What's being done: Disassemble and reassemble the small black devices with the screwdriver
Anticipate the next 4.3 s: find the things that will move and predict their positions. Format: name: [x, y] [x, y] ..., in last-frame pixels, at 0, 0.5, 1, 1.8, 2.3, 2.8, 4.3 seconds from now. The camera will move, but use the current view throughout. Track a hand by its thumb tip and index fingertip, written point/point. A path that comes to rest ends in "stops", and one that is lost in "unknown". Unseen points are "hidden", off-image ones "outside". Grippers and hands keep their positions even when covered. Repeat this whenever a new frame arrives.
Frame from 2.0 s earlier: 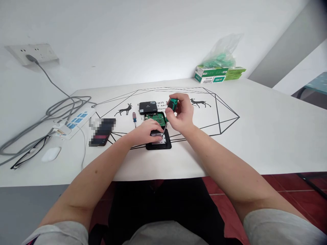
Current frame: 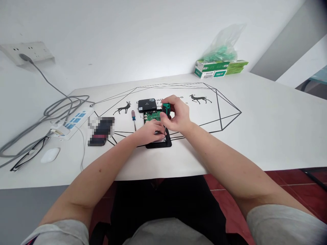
left hand: [163, 136]/[164, 137] [162, 135]/[164, 137] [162, 134]/[164, 137] [148, 130]/[144, 117] stops
right hand: [161, 114]/[160, 104] [160, 114]/[161, 104] [164, 114]/[157, 110] [160, 110]/[164, 108] [167, 105]/[161, 104] [163, 107]/[161, 106] [163, 105]/[169, 106]

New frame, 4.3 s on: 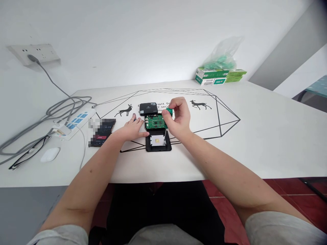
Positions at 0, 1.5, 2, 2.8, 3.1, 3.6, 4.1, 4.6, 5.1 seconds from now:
green and black screwdriver: [168, 118] [165, 123] [163, 120] [172, 118] [175, 118] stops
black device cover with label: [158, 141] [158, 141] [158, 142] [144, 111] [138, 107] [151, 113] [157, 125] stops
black device case with green circuit board: [155, 122] [155, 122] [155, 122] [155, 123] [155, 125] [158, 130] [158, 134] stops
left hand: [149, 133]/[144, 122] [160, 145]/[161, 140] [161, 147]/[157, 143] [146, 109]/[146, 112] [136, 107]/[135, 109] [154, 116]/[152, 112] [152, 133]/[153, 118] [153, 136]/[154, 121] [152, 136]/[153, 121]
right hand: [165, 110]/[170, 111] [167, 111]/[161, 111] [161, 122]/[157, 110] [163, 120]/[161, 118] [155, 133]/[162, 135] [154, 125]/[152, 107] [159, 135]/[154, 119] [160, 139]/[153, 122] [159, 138]/[152, 118]

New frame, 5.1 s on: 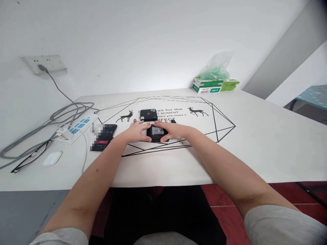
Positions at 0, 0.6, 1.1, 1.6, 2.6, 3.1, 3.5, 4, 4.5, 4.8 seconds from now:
green and black screwdriver: [174, 123] [174, 123] [174, 123] [178, 115] [160, 117] [162, 115] stops
left hand: [153, 142]/[153, 127] [151, 140]/[153, 127] [142, 126]/[145, 124] [140, 126]/[145, 127] [143, 126]/[146, 127] [146, 125]/[146, 126] [146, 124]/[150, 127] [146, 124]/[149, 127] [147, 126]/[152, 127] [148, 127]/[153, 128]
right hand: [159, 143]/[152, 124] [158, 143]/[150, 126] [159, 131]/[157, 122] [176, 113]/[179, 111] [163, 114]/[165, 114] [168, 110]/[170, 112] stops

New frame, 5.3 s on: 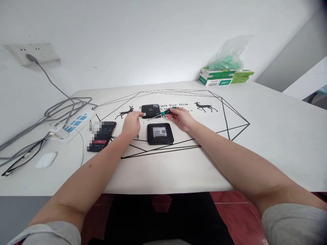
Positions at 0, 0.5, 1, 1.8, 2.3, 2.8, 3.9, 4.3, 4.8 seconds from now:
green and black screwdriver: [164, 114] [160, 117] [163, 114] [164, 121] stops
left hand: [137, 118]/[144, 116] [139, 122]/[144, 122] [140, 123]/[145, 123] [150, 133]/[159, 124] [149, 132]/[158, 127] [150, 135]/[159, 128] [149, 132]/[156, 127] [149, 132]/[157, 128] [151, 135]/[159, 129]
right hand: [169, 109]/[171, 110] [163, 114]/[165, 112] [168, 110]/[169, 109] [163, 112]/[165, 113] stops

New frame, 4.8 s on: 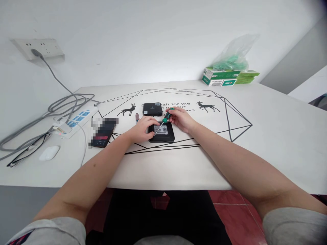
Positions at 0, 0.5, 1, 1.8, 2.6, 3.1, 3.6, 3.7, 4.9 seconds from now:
green and black screwdriver: [166, 119] [165, 113] [166, 112] [180, 111] [179, 112] [179, 112] [180, 113] [182, 112] [174, 109]
left hand: [152, 133]/[160, 127] [139, 121]/[145, 117] [141, 123]/[146, 119] [159, 145]/[162, 123] [160, 145]/[163, 123] [161, 144]/[165, 124] [166, 144]/[168, 125] stops
right hand: [166, 111]/[167, 111] [167, 108]/[172, 108] [168, 107]/[173, 108] [182, 104]/[183, 104] [183, 104]/[182, 104] [183, 105]/[182, 104] [182, 104]/[184, 104] [183, 103]/[186, 104] [169, 108]/[172, 95]

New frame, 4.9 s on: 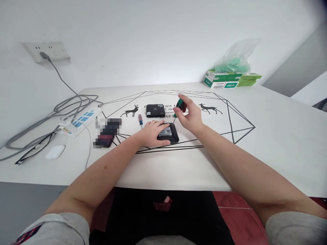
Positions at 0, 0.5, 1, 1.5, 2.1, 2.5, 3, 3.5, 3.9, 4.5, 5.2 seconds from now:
left hand: [170, 143]/[169, 125] [154, 123]/[158, 121] [148, 128]/[156, 122] [148, 128]/[155, 123] [147, 127]/[155, 122] [148, 128]/[155, 123] [149, 128]/[156, 123] [148, 127]/[155, 123] [147, 127]/[155, 123] [155, 145]/[157, 125] [160, 147]/[160, 125]
right hand: [172, 110]/[176, 97] [175, 107]/[178, 99] [182, 104]/[175, 99] [178, 104]/[178, 98] [182, 104]/[175, 100] [179, 104]/[175, 99] [173, 108]/[177, 102] [179, 106]/[177, 101] [175, 108]/[176, 101] [177, 106]/[174, 99] [174, 108]/[176, 101]

